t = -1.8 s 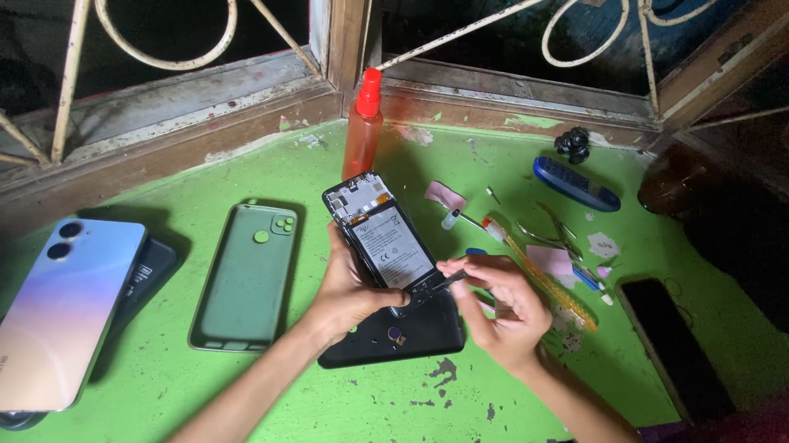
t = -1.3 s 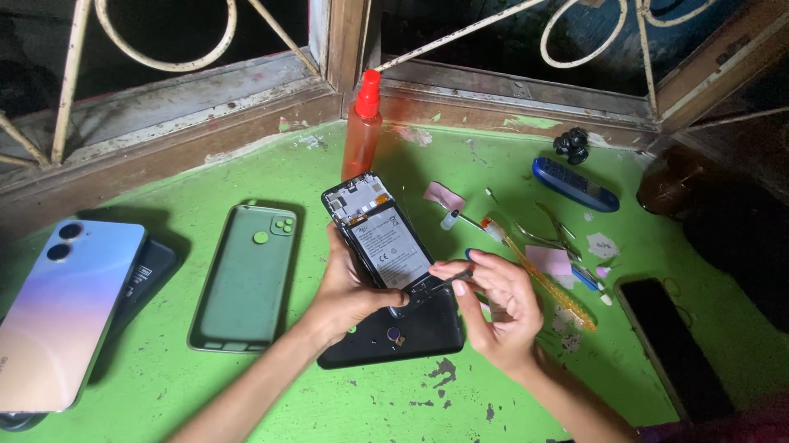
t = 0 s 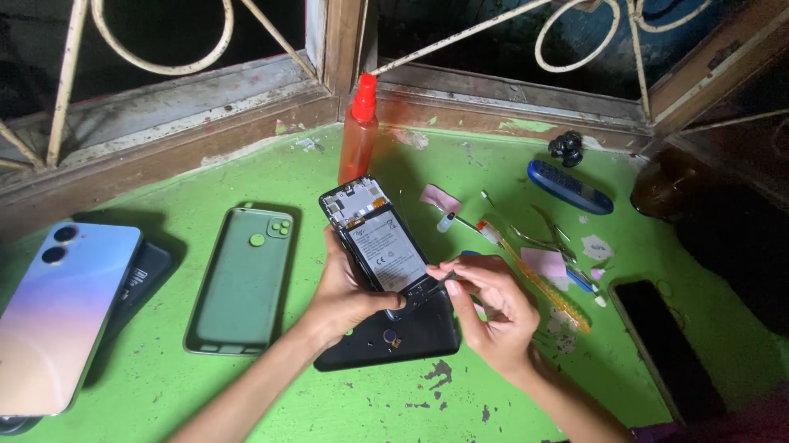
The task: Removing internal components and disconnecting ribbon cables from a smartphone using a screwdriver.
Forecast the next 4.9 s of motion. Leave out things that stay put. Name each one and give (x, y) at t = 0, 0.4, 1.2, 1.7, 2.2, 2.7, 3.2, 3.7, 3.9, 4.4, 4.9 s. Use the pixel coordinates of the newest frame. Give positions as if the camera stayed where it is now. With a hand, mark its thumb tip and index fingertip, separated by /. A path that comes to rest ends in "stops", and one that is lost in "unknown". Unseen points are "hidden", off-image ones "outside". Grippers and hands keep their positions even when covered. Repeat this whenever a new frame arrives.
small black screwdriver: (441, 283) (445, 278) (480, 257) (470, 262) (462, 267) (461, 267) (454, 274) (450, 276) (456, 273) (450, 273) (445, 277)
left hand: (398, 300)/(356, 230) (399, 299)/(356, 226) (408, 305)/(360, 229) stops
right hand: (448, 288)/(453, 270) (455, 285)/(475, 246) (483, 261)/(510, 230) (463, 269)/(486, 247) (455, 274)/(477, 256) (455, 275)/(479, 246) (452, 283)/(464, 266) (448, 281)/(455, 275) (456, 277)/(471, 273) (452, 282)/(461, 273) (440, 288)/(454, 273)

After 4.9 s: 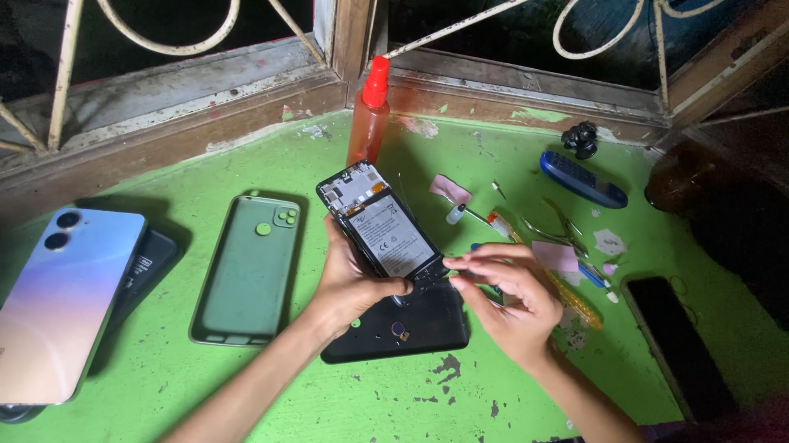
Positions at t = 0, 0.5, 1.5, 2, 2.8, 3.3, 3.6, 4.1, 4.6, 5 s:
small black screwdriver: (457, 271) (468, 270) (441, 299) (427, 305) (423, 305) (421, 308) (418, 303) (421, 306) (489, 261) (485, 268)
left hand: (419, 295)/(365, 221) (404, 282)/(355, 216) (406, 286)/(356, 210) (407, 284)/(339, 205) (406, 286)/(353, 208) (406, 284)/(361, 218) (411, 286)/(337, 198) (407, 285)/(356, 215) (409, 302)/(368, 213) (403, 309)/(371, 198)
right hand: (451, 282)/(467, 267) (468, 278)/(473, 265) (446, 308)/(460, 295) (430, 315)/(444, 304) (423, 314)/(437, 301) (415, 319)/(423, 314) (437, 313)/(434, 302) (429, 317)/(433, 312) (493, 259)/(501, 233) (455, 282)/(454, 245)

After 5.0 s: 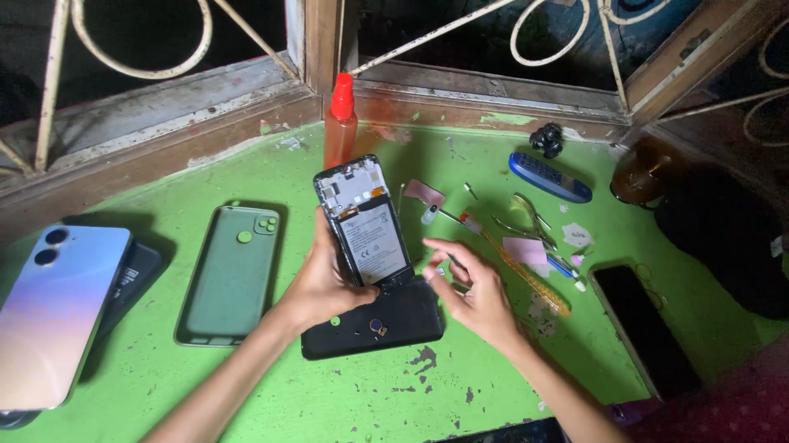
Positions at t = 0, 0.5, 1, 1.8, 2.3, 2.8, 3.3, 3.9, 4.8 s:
opened smartphone with exposed battery: (365, 228) (375, 237) (379, 239) (376, 237) (375, 236) (375, 237) (374, 237) (368, 234) (352, 219)
black phone speaker cover piece: (394, 283) (394, 295) (392, 296) (391, 296) (390, 296) (389, 298) (386, 309) stops
left hand: (379, 304)/(344, 203) (374, 302)/(344, 192) (370, 300)/(358, 197) (369, 297)/(370, 208) (365, 295)/(368, 211) (364, 295)/(367, 213) (363, 294)/(364, 210) (365, 289)/(358, 207) (365, 280)/(343, 207)
right hand: (427, 277)/(424, 243) (419, 295)/(408, 286) (414, 303)/(402, 300) (408, 300)/(407, 292) (410, 303)/(405, 293) (405, 303)/(400, 297) (410, 311)/(406, 305) (412, 309)/(408, 306) (404, 318)/(399, 313)

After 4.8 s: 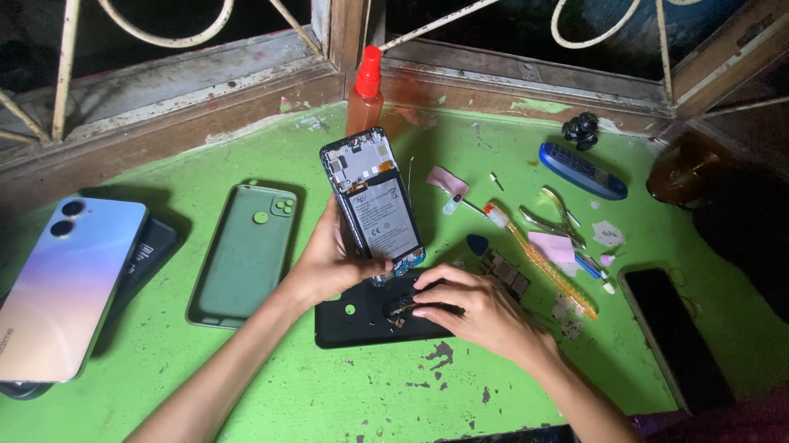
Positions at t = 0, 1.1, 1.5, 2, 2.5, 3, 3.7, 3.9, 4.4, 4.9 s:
black phone speaker cover piece: (402, 305) (406, 297) (417, 295) stops
left hand: (383, 270)/(364, 193) (383, 268)/(362, 193) (382, 264)/(360, 192) (378, 260)/(356, 189) (381, 269)/(362, 185) (378, 265)/(355, 184) (367, 265)/(355, 195) (373, 267)/(356, 194) stops
right hand: (422, 312)/(417, 307) (427, 313)/(423, 304) (440, 287)/(429, 284) (422, 306)/(422, 293) (440, 303)/(438, 275) (435, 341)/(438, 311) (517, 285)/(496, 282) (550, 267)/(513, 266) (510, 395)/(510, 376) (499, 397)/(493, 386)

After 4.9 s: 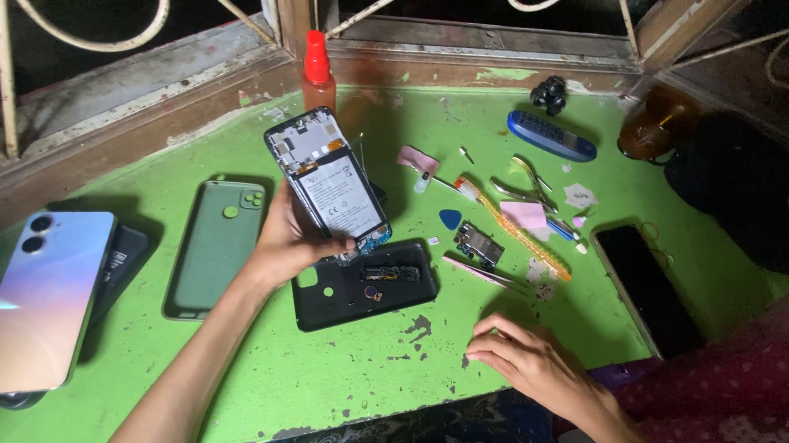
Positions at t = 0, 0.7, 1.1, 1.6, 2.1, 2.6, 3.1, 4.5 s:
opened smartphone with exposed battery: (328, 187) (331, 185) (330, 186) (342, 193) (348, 200) stops
small black screwdriver: hidden hidden hidden (424, 233) (430, 224) (436, 216) (441, 207) (412, 266)
left hand: (351, 249)/(320, 172) (346, 247)/(316, 163) (346, 247)/(319, 174) (362, 258)/(337, 170) (359, 265)/(336, 174) (363, 259)/(341, 173) (360, 257)/(337, 173) (368, 259)/(329, 163)
right hand: (479, 362)/(472, 351) (401, 308)/(390, 296) (400, 240)/(395, 221) (371, 262)/(387, 239) (400, 254)/(399, 239) (416, 208)/(400, 201) (428, 221)/(425, 201) (405, 285)/(422, 265)

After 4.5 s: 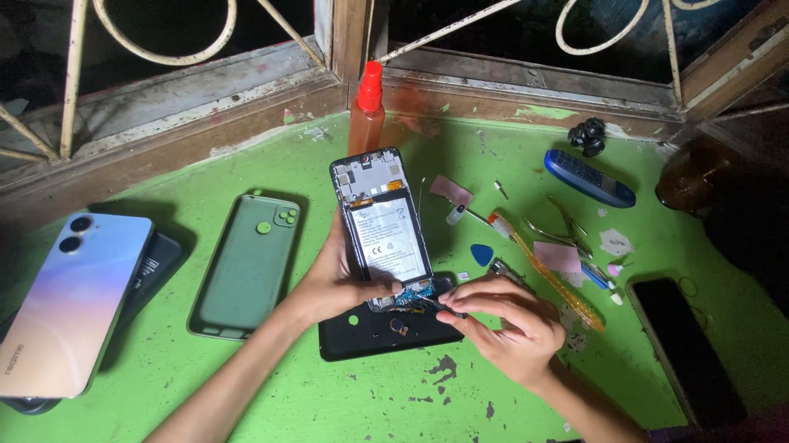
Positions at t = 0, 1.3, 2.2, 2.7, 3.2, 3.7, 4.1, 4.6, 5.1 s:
right hand: (436, 326)/(457, 308) (442, 303)/(455, 293) (455, 303)/(461, 287) (445, 304)/(458, 294) (439, 309)/(459, 305) (438, 321)/(459, 297) (452, 302)/(473, 276) (442, 303)/(464, 291) (432, 317)/(468, 299)

